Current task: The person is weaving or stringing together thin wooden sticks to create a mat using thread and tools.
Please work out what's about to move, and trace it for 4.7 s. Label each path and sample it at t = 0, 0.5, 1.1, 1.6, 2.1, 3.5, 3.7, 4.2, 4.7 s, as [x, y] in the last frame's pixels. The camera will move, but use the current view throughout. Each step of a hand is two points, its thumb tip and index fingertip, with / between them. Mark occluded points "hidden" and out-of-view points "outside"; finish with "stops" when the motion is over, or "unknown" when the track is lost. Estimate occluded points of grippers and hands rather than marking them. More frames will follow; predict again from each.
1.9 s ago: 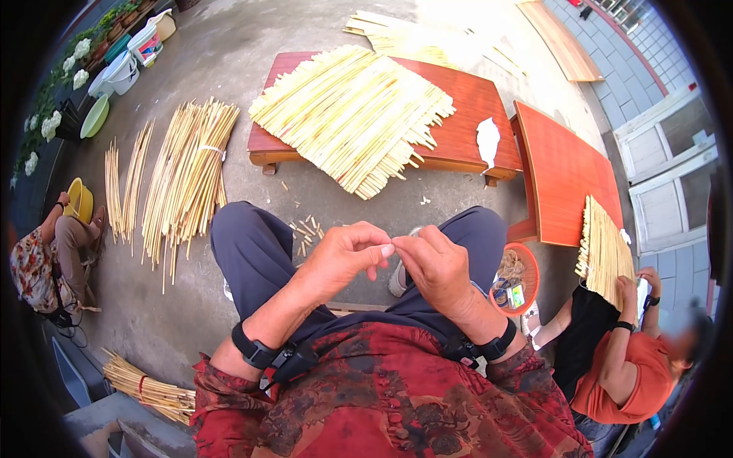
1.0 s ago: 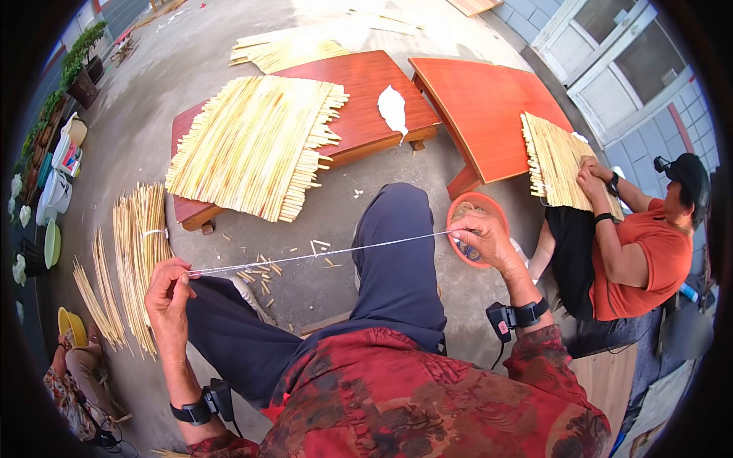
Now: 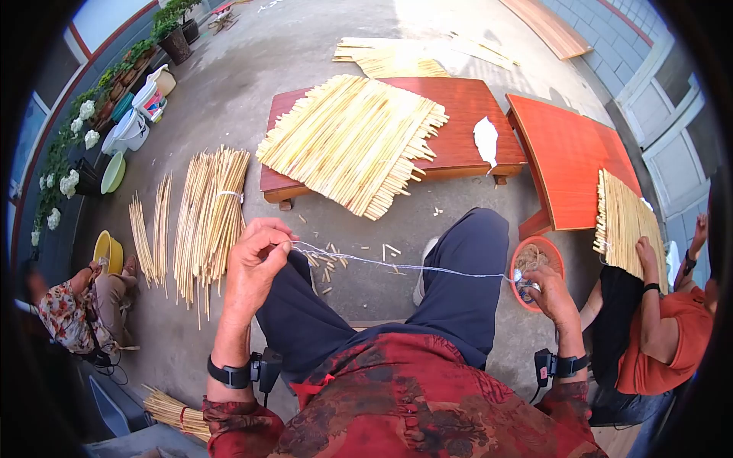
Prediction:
white thread with needle: [395, 266] [371, 272] [370, 232] [427, 270] [397, 282] [303, 214] [299, 215] [304, 253] [340, 312]
small wooden stool: [372, 324] [372, 324] [372, 324] hidden hidden [366, 316] [373, 326] [384, 362] [368, 372]
left hand: [297, 249]/[302, 249] [350, 273]/[356, 268] [344, 220]/[351, 223] [301, 380]/[305, 378] [333, 382]/[341, 376] [300, 211]/[311, 213] [297, 211]/[308, 216] [303, 248]/[315, 254] [306, 302]/[316, 308]
right hand: [531, 288]/[530, 271] [375, 294]/[371, 264] [401, 225]/[401, 219] [432, 201]/[429, 202] [362, 220]/[363, 219] [353, 325]/[350, 332] [342, 335]/[338, 347] [330, 380]/[322, 386] [372, 278]/[369, 273]

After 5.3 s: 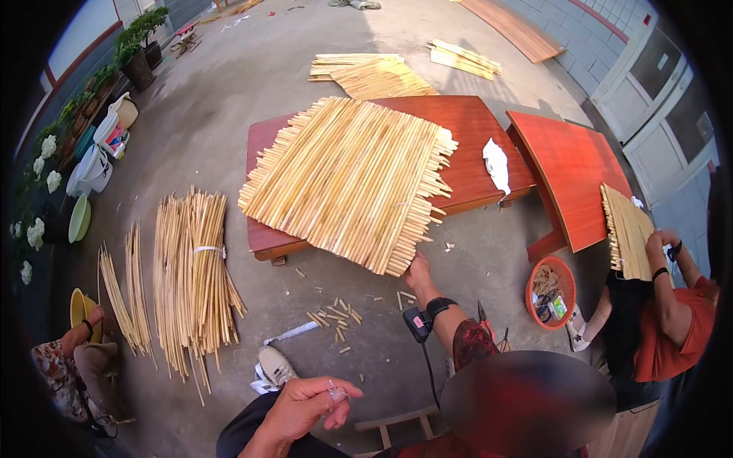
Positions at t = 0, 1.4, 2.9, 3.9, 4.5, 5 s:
white thread with needle: [337, 394] [372, 348] [357, 130] [304, 230] [366, 280] [307, 301]
small wooden stool: [397, 428] [397, 428] [397, 428] [455, 417] [416, 423] [416, 423]
left hand: [340, 393]/[356, 393] [376, 345]/[390, 349] [361, 122]/[376, 136] [304, 214]/[320, 232] [337, 285]/[358, 295] [336, 292]/[357, 301]
right hand: [410, 248]/[403, 242] [419, 221]/[411, 213] [409, 319]/[397, 323] outside [471, 348]/[445, 321] [469, 287]/[452, 285]

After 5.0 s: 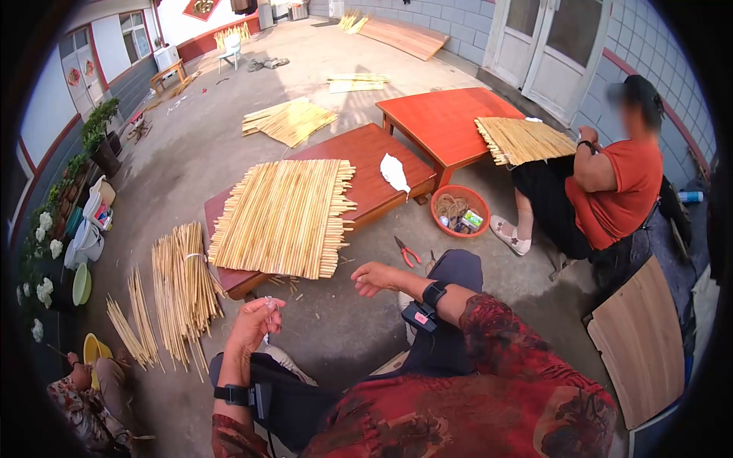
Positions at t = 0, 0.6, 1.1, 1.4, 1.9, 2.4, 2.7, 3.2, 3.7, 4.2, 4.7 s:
white thread with needle: [270, 307] [285, 283] [284, 279] [291, 278] [287, 252] [284, 211] [281, 206] [277, 205] [299, 184] [284, 180] [282, 191]
low dark red wooden table: [332, 197] [332, 197] [316, 202] [327, 200] [342, 208] [334, 215] [334, 219] stops
left hand: [279, 301]/[289, 302] [290, 283]/[301, 285] [285, 277]/[295, 279] [291, 278]/[301, 280] [288, 251]/[297, 254] [286, 210]/[294, 213] [284, 202]/[292, 206] [275, 200]/[286, 205] [301, 181]/[310, 189] [286, 179]/[296, 184] [281, 183]/[293, 187]
right hand: [365, 277]/[358, 276] [354, 251]/[348, 252] [345, 249]/[337, 257] [343, 249]/[335, 258] [344, 254]/[335, 263] [347, 270]/[341, 276] [347, 270]/[341, 273] [377, 208]/[373, 207] [304, 165]/[297, 176] [289, 167]/[283, 175] [286, 179]/[287, 182]

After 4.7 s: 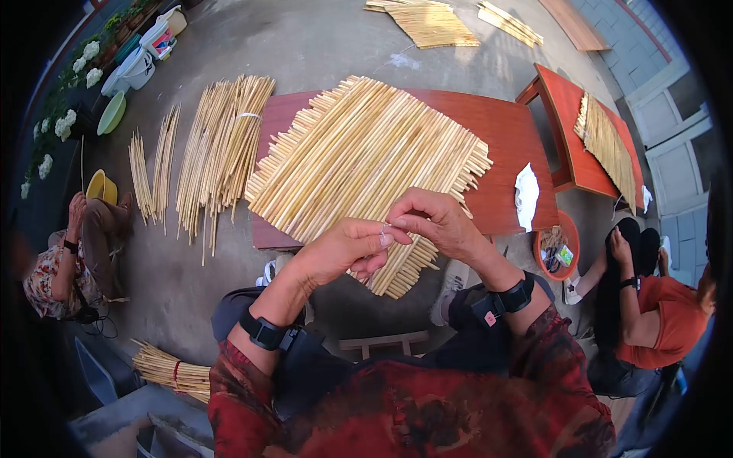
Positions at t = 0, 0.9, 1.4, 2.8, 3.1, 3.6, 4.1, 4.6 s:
white thread with needle: [386, 237] [411, 234] [413, 239] [407, 270] [402, 264] [410, 270] [405, 262] [415, 254]
red-handled pliers: [485, 252] [485, 252] [485, 252] [485, 252] [484, 237] [477, 280] stops
scissors with copper-colored handles: [501, 258] [501, 258] [501, 258] [501, 258] [501, 258] [501, 258] [499, 255] [501, 282]
left hand: [391, 228]/[406, 235] [410, 241]/[419, 241] [409, 245]/[417, 242] [409, 246]/[413, 252] [399, 240]/[400, 248] [412, 248]/[411, 256] [404, 249]/[404, 250] [428, 246]/[433, 251]
right hand: [401, 214]/[399, 215] [426, 245]/[414, 234] [426, 238]/[421, 233] [487, 266]/[488, 264] [484, 241]/[484, 237] [472, 294]/[470, 293] [496, 264]/[500, 265] [516, 264]/[517, 264]

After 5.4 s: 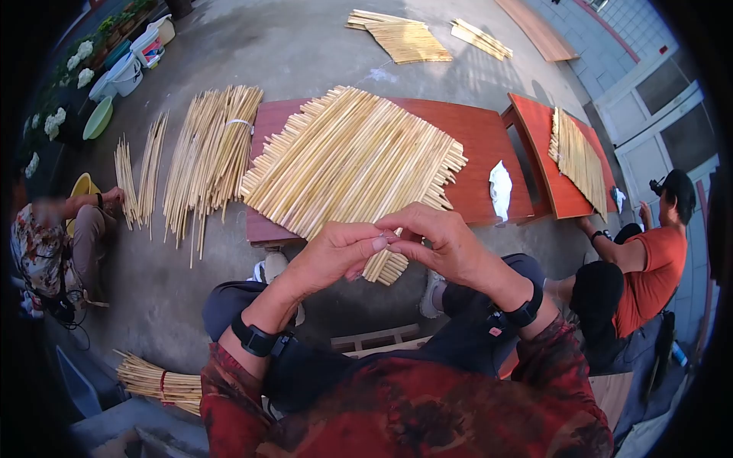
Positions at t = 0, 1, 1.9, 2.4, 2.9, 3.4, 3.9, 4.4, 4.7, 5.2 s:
white thread with needle: [386, 240] [438, 327] [424, 317] [418, 313] [455, 297] [547, 276] [519, 264] [523, 244] [534, 225] [520, 214]
left hand: [385, 242]/[398, 243] [433, 326]/[444, 315] [414, 320]/[422, 316] [415, 321]/[423, 315] [421, 323]/[431, 311] [411, 340]/[416, 340] [365, 330]/[371, 330] [357, 309]/[359, 306] [353, 290]/[353, 284] [404, 224]/[414, 212]
right hand: [395, 246]/[388, 221] [456, 326]/[455, 315] [439, 322]/[431, 309] [429, 323]/[431, 314] [500, 274]/[485, 272] [654, 202]/[651, 197] [643, 197]/[639, 190] [636, 189]/[633, 187] [636, 181]/[632, 180] [557, 154]/[538, 159]

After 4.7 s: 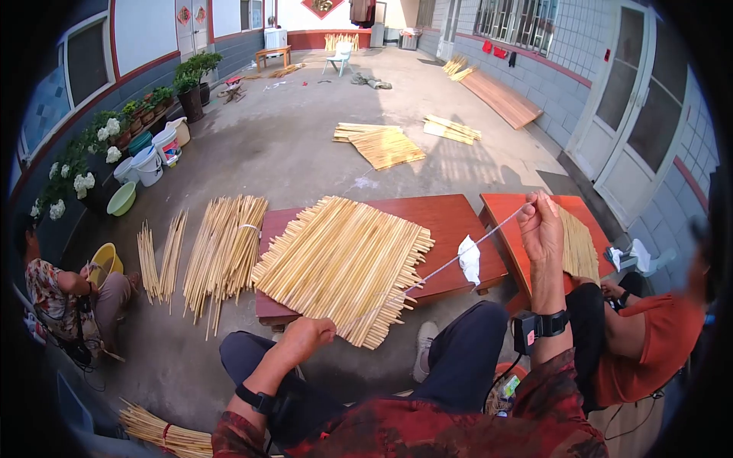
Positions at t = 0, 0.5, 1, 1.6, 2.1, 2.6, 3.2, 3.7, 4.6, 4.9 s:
white thread with needle: [452, 260] [414, 245] [342, 250] [349, 271] [361, 265] [369, 272] [364, 272] [365, 265] [375, 269] [374, 264]
left hand: [330, 336]/[330, 333] [354, 276]/[363, 270] [334, 254]/[342, 249] [342, 267]/[351, 272] [351, 268]/[353, 269] [355, 268]/[356, 270] [357, 274]/[358, 275] [350, 270]/[351, 260] [372, 272]/[374, 271] [369, 269]/[372, 269]
right hand: [543, 192]/[539, 193] [428, 199]/[421, 208] [346, 242]/[345, 247] [364, 236]/[360, 242] [379, 243]/[375, 249] [376, 257]/[370, 246] [377, 267]/[375, 262] [379, 262]/[380, 258] [383, 269]/[381, 263] [385, 266]/[381, 256]

